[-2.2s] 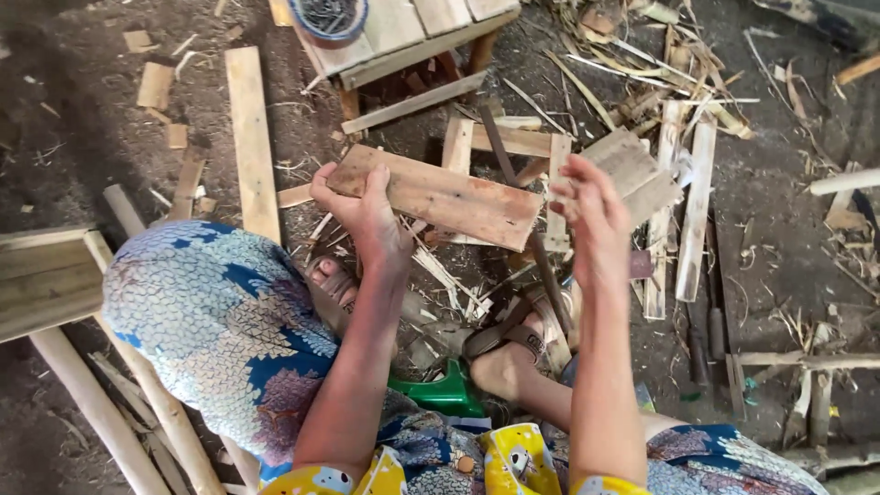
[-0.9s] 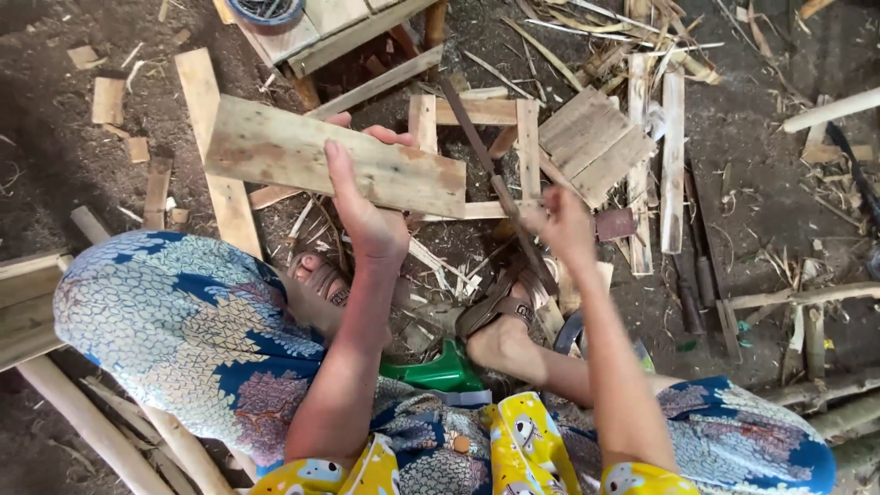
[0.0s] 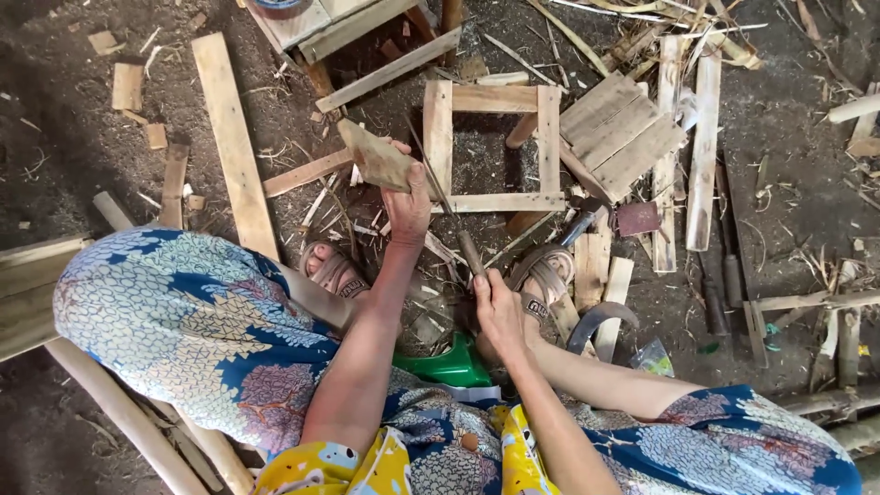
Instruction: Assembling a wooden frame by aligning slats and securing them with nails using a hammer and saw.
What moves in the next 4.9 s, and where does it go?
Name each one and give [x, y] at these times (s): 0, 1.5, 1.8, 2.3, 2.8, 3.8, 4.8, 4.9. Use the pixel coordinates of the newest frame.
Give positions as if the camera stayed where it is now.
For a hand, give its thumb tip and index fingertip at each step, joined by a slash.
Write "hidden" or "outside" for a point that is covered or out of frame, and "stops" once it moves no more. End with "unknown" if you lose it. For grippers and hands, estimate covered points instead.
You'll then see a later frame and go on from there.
short wide wooden plank: [385, 159] [345, 162] [347, 167] [387, 164] [415, 172] [400, 136] [385, 147] [388, 149]
long knife with wooden handle: [458, 224] [472, 167] [472, 167] [472, 167] [472, 167] [472, 167] [432, 232] [432, 231]
left hand: [415, 160]/[397, 138] [298, 170]/[366, 108] [327, 190]/[377, 111] [356, 134]/[415, 123] [393, 133]/[439, 136] [443, 160]/[434, 162] [420, 191]/[416, 175] [426, 195]/[420, 179]
right hand: [480, 279]/[475, 287] [511, 216]/[524, 196] [501, 224]/[502, 220] [472, 249]/[471, 247] [471, 257]/[471, 254] [524, 208]/[516, 204] [456, 282]/[444, 276] [453, 282]/[443, 274]

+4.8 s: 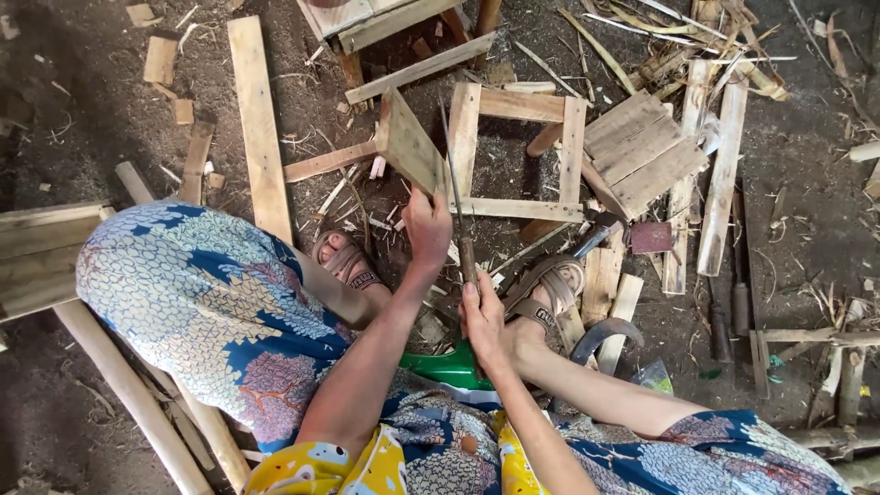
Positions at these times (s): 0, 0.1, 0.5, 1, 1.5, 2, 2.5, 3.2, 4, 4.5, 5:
short wide wooden plank: [411, 144] [414, 147] [416, 148] [404, 153] [417, 156] [416, 158] [417, 153] [421, 166] [402, 183] [427, 169] [423, 160]
long knife with wooden handle: [463, 234] [462, 233] [466, 239] [476, 240] [464, 242] [474, 241] [475, 244] [490, 250] [536, 219] [507, 175] [505, 183]
left hand: [442, 191]/[439, 175] [447, 196]/[443, 179] [448, 202]/[446, 189] [432, 153]/[416, 145] [435, 144]/[419, 119] [432, 148]/[426, 127] [437, 148]/[422, 115] [430, 153]/[406, 130] [370, 124]/[350, 149] [411, 140]/[377, 129] [425, 132]/[370, 117]
right hand: [472, 285]/[460, 278] [469, 284]/[459, 276] [467, 285]/[461, 273] [474, 285]/[465, 280] [478, 300]/[478, 294] [475, 291]/[467, 283] [478, 289]/[482, 262] [487, 286]/[491, 264] [524, 265]/[529, 242] [513, 232]/[518, 196] [500, 241]/[489, 232]

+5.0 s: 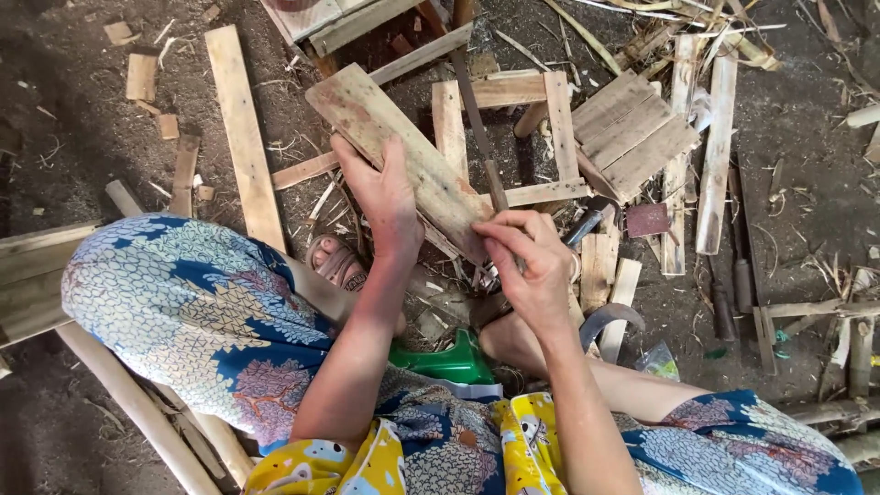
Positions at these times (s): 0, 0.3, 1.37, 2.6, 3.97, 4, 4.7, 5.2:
short wide wooden plank: [403, 159] [404, 168] [330, 177] [230, 120] [421, 161] [414, 159] [409, 46] [397, 83]
claw hammer with dark metal handle: [586, 226] [586, 226] hidden [730, 257] outside outside outside [728, 5]
left hand: [404, 131]/[349, 119] [395, 148]/[369, 135] [241, 135]/[273, 120] [204, 103]/[225, 21] [439, 226]/[408, 57] [426, 222]/[400, 57] outside/[445, 14] [338, 40]/[403, 27]
right hand: [484, 237]/[473, 228] [468, 247]/[466, 240] unknown

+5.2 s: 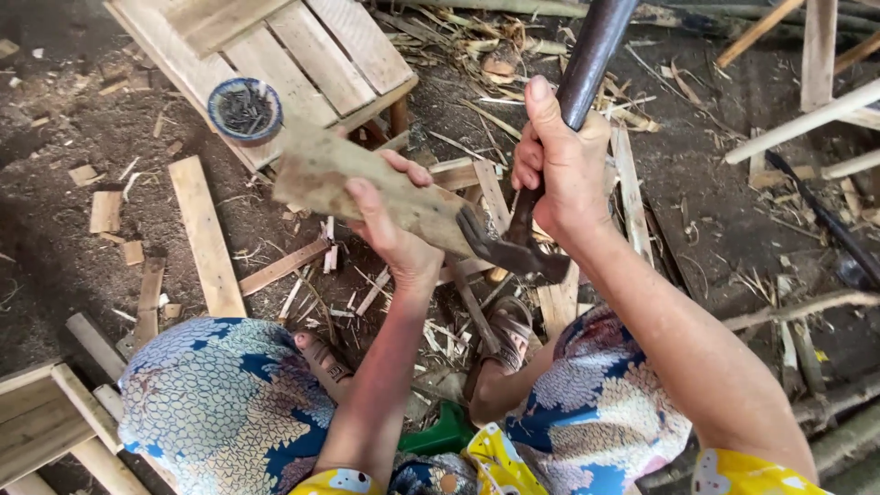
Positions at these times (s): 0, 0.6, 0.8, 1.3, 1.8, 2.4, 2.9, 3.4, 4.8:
short wide wooden plank: [374, 190] [310, 190] [298, 184] [293, 188] [351, 188] [364, 211] [365, 212] [364, 214] [308, 192]
long knife with wooden handle: [462, 286] [462, 286] [462, 286] [462, 286] [423, 202] [421, 247] [432, 259] [434, 262] [438, 263]
claw hammer with dark metal handle: [572, 110] [511, 139] [472, 168] [456, 185] [464, 196] stops
left hand: [333, 172]/[371, 153] [261, 201]/[296, 131] [257, 202]/[265, 125] [256, 200]/[250, 134] [357, 181]/[323, 150] [373, 208]/[346, 182] [376, 208]/[347, 184] [371, 204]/[344, 183] [294, 190]/[321, 157]
right hand: [544, 80]/[541, 132] [491, 124]/[503, 151] [462, 175]/[486, 164] [443, 207]/[451, 185] [449, 255]/[452, 234] [461, 326]/[456, 305] [457, 330]/[452, 307] [456, 329]/[448, 311] [463, 312]/[448, 318]

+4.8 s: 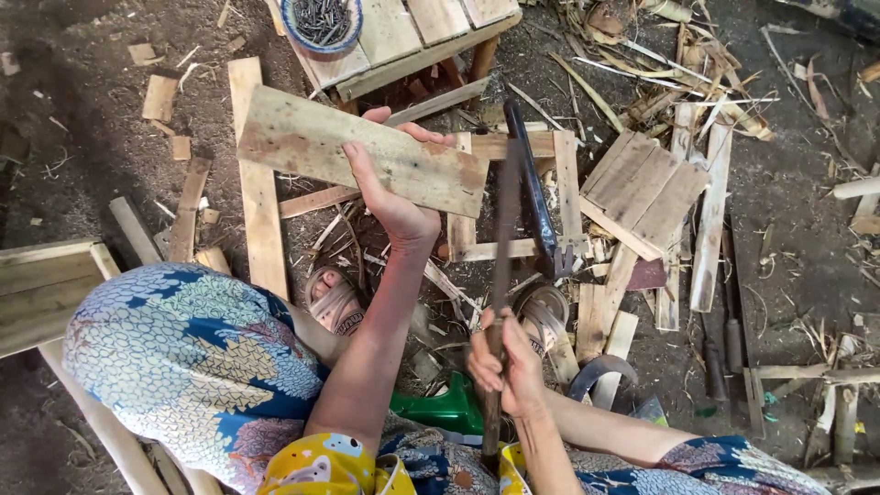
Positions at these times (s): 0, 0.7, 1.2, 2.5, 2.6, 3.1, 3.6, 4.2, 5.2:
short wide wooden plank: [363, 151] [391, 182] [408, 186] [459, 168] [462, 166] [464, 165] [480, 172] [455, 172] [461, 170]
long knife with wooden handle: [499, 296] [483, 196] [520, 314] stops
claw hammer with dark metal handle: [533, 188] [533, 188] [531, 172] [774, 249] [761, 237] [668, 199] [697, 210] [702, 226] [733, 221]
left hand: [348, 146]/[387, 111] [349, 140]/[401, 141] [356, 139]/[410, 150] [448, 143]/[487, 137] [460, 147]/[492, 135] [470, 161]/[485, 137] [490, 189]/[494, 149] [458, 169]/[475, 141] [459, 154]/[485, 136]
right hand: [501, 320]/[482, 323] [476, 229]/[503, 195] [533, 203]/[555, 182] [662, 219]/[668, 234] [671, 226]/[662, 238] [585, 205]/[584, 226] [629, 194]/[618, 223] [627, 211]/[603, 250] [659, 211]/[640, 236]

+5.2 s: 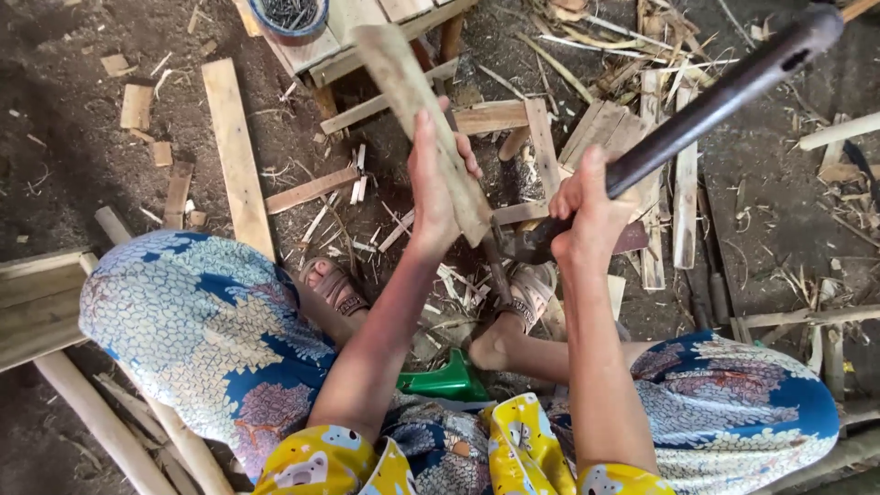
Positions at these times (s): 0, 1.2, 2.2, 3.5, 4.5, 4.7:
short wide wooden plank: [426, 135] [457, 176] [448, 167] [455, 171] [469, 152] [469, 152]
claw hammer with dark metal handle: [667, 140] [628, 143] [623, 153] [708, 224] [726, 209] [715, 202]
left hand: [421, 114]/[446, 104] [448, 139]/[472, 166] [452, 142]/[457, 152] [484, 182]/[466, 173] [596, 318]/[609, 295] [586, 284]/[602, 257]
right hand: [606, 147]/[594, 174] [568, 156]/[566, 188] [564, 165]/[562, 190] [699, 191]/[674, 220] [701, 180]/[678, 203] [707, 170]/[677, 202]

